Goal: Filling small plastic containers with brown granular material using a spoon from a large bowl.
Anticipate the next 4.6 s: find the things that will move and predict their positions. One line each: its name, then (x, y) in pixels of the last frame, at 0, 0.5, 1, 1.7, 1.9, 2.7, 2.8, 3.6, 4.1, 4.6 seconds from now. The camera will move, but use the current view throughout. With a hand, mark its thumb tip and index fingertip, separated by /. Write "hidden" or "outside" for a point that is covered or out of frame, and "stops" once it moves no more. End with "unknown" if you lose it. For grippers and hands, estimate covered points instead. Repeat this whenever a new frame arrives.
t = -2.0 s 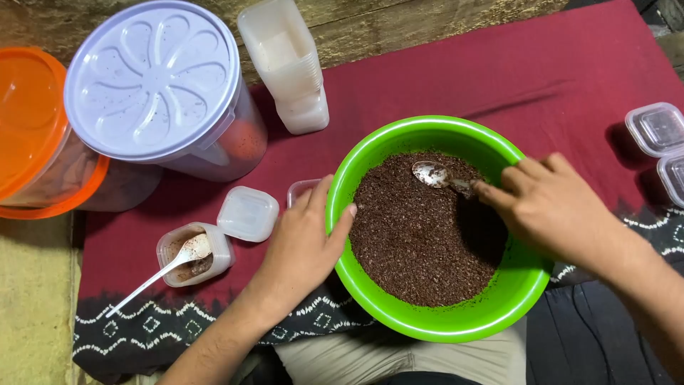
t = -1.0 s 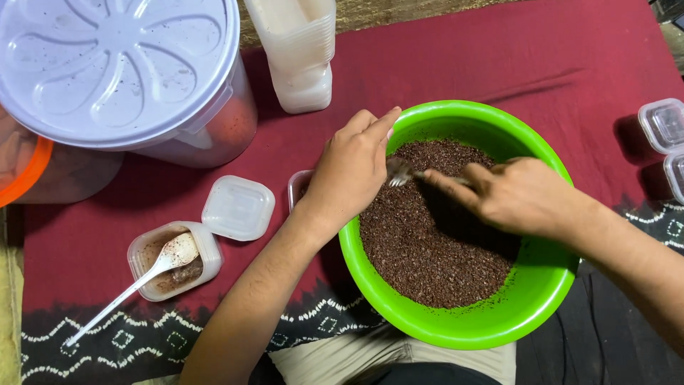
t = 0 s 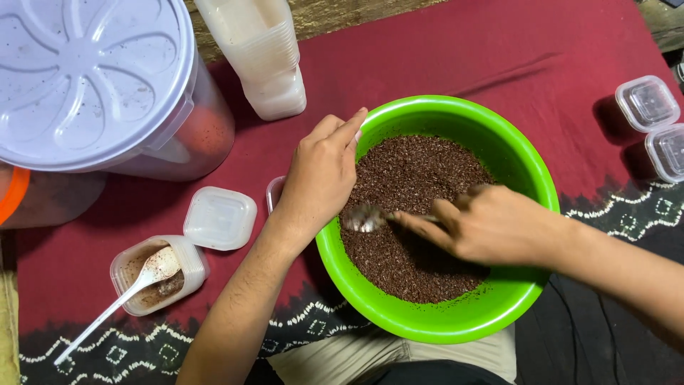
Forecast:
metal spoon: (391, 216) (466, 167) (481, 198) (473, 173) (481, 181) (437, 193) (457, 175) (440, 206) (416, 260) (476, 168)
right hand: (451, 225)/(397, 214) (507, 201)/(472, 170) (548, 250)/(492, 205) (511, 211)/(478, 179) (534, 232)/(490, 189) (489, 225)/(444, 194) (505, 209)/(462, 177) (493, 241)/(446, 203) (482, 284)/(427, 258) (514, 207)/(482, 168)

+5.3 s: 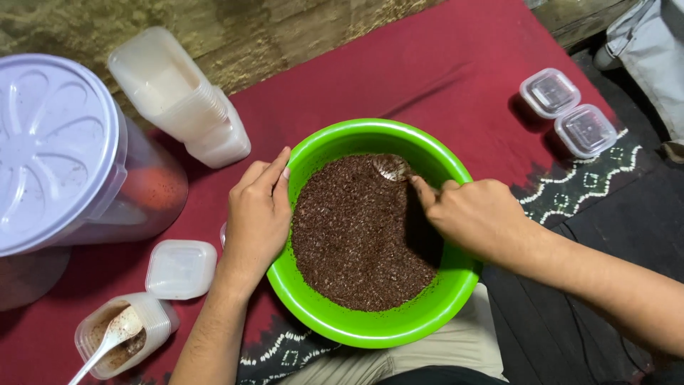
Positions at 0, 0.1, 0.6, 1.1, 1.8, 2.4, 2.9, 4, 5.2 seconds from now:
green plastic bowl of brown granules: (373, 233) (374, 233) (371, 239) (362, 239) (361, 210) (365, 209) (343, 213) (339, 204) (337, 207)
metal spoon: (408, 175) (408, 176) (424, 213) (426, 203) (374, 126) (334, 140) (352, 167) (374, 146) (349, 156)
left hand: (283, 173)/(288, 149) (285, 171)/(291, 148) (295, 177)/(282, 150) (285, 188)/(277, 174) (279, 250)/(265, 245) (321, 293)/(305, 288) (267, 244)/(256, 200) (261, 220)/(265, 178) (266, 223)/(266, 177)
right hand: (450, 208)/(421, 184) (449, 207)/(419, 183) (469, 248)/(432, 217) (470, 235)/(436, 205) (392, 134)/(384, 118) (360, 144)/(345, 130) (387, 176)/(372, 160) (411, 166)/(385, 146) (394, 158)/(358, 149)

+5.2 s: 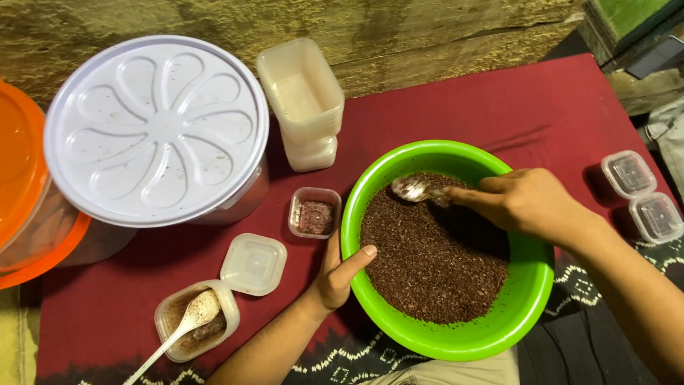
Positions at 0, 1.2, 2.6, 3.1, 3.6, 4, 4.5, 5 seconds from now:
metal spoon: (435, 192) (431, 199) (497, 250) (410, 259) (439, 186) (499, 225) (490, 285) (465, 266)
left hand: (373, 248)/(372, 201) (374, 250)/(368, 194) (372, 250)/(373, 203) (372, 251)/(370, 202) (372, 250)/(370, 203) (374, 249)/(373, 208) stops
right hand: (480, 205)/(449, 189) (471, 209)/(447, 201) (549, 253)/(504, 244) (452, 255)/(414, 251) (475, 206)/(449, 180) (535, 256)/(510, 225) (515, 323)/(497, 291) (528, 294)/(478, 266)

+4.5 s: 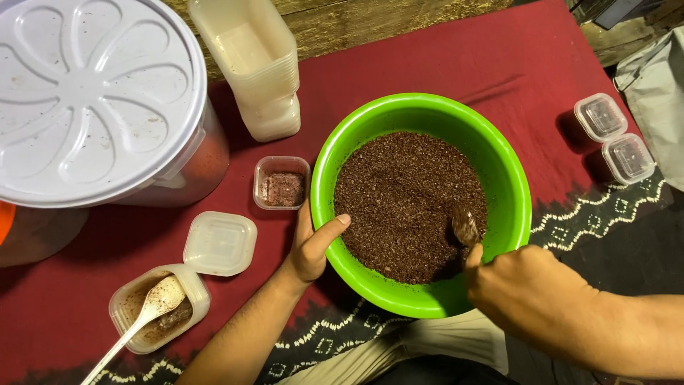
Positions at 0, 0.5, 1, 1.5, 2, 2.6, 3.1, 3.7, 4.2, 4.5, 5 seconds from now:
metal spoon: (470, 242) (444, 225) (480, 236) (389, 222) (420, 232) (410, 147) (444, 240) (435, 152) (401, 188) (425, 155) (421, 179)
left hand: (347, 217)/(349, 180) (346, 216)/(347, 176) (346, 215)/(344, 173) (346, 217)/(338, 168) (345, 212)/(342, 169) (327, 201)/(330, 168) (333, 203)/(332, 166) (332, 204)/(332, 170) (330, 205)/(331, 167) (334, 204)/(335, 167) (332, 205)/(334, 171)
right hand: (496, 277)/(477, 248) (507, 246)/(457, 224) (529, 231)/(506, 223) (419, 211)/(417, 209) (462, 229)/(443, 220) (446, 154)/(450, 148) (496, 239)/(473, 227) (469, 163)/(476, 159) (441, 198)/(435, 189) (455, 167)/(466, 167) (458, 188)/(464, 181)

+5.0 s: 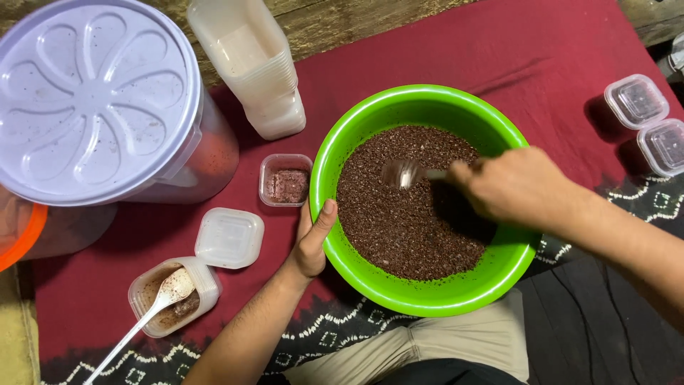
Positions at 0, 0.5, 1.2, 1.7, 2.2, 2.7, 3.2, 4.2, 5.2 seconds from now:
green plastic bowl of brown granules: (425, 201) (430, 203) (453, 229) (442, 211) (455, 215) (445, 209) stops
metal spoon: (431, 174) (488, 193) (471, 130) (436, 128) (409, 211) (399, 170) (471, 153) (490, 174) (457, 165)
left hand: (331, 202)/(337, 168) (338, 206)/(337, 163) (446, 367)/(381, 282) (432, 359)/(364, 301) (350, 216)/(334, 164) (353, 204)/(352, 162) (351, 205)/(358, 169) stops
right hand: (469, 183)/(476, 175) (519, 217)/(543, 211) (496, 145)/(517, 150) (458, 131)/(477, 122) (450, 223)/(421, 210) (451, 182)/(407, 166) (519, 191)/(475, 152) (546, 225)/(496, 178) (497, 206)/(461, 164)

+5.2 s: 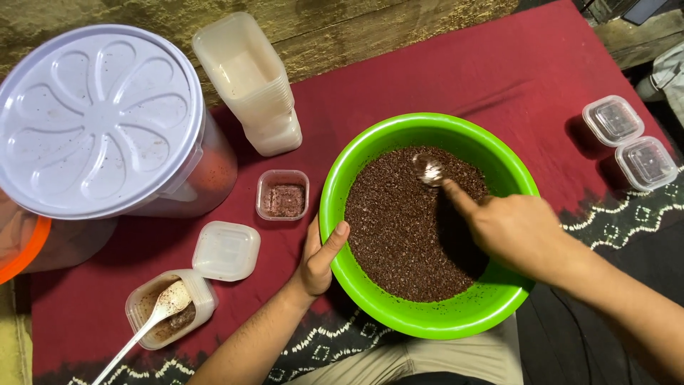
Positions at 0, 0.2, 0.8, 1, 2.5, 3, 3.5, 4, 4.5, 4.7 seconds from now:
green plastic bowl of brown granules: (432, 226) (432, 223) (429, 226) (430, 226) (428, 226) (432, 225) (439, 229) (415, 188) stops
metal spoon: (444, 181) (404, 212) (424, 172) (384, 211) (483, 196) (443, 236) (415, 189) (437, 156) (436, 144) (441, 140)
left hand: (345, 223)/(351, 187) (343, 222)/(348, 188) (344, 221)/(350, 186) (346, 219)/(350, 180) (345, 223)/(350, 184) (346, 222)/(355, 198) (342, 229)/(350, 192) (342, 219)/(346, 214) (334, 211)/(329, 241) (331, 218)/(318, 258)
right hand: (482, 220)/(447, 180) (449, 245)/(406, 212) (460, 201)/(432, 173) (418, 226)/(397, 208) (517, 233)/(485, 196) (513, 279)/(452, 233) (430, 177)/(431, 179) (468, 121)/(448, 122) (458, 107)/(446, 114) (464, 100)/(452, 104)

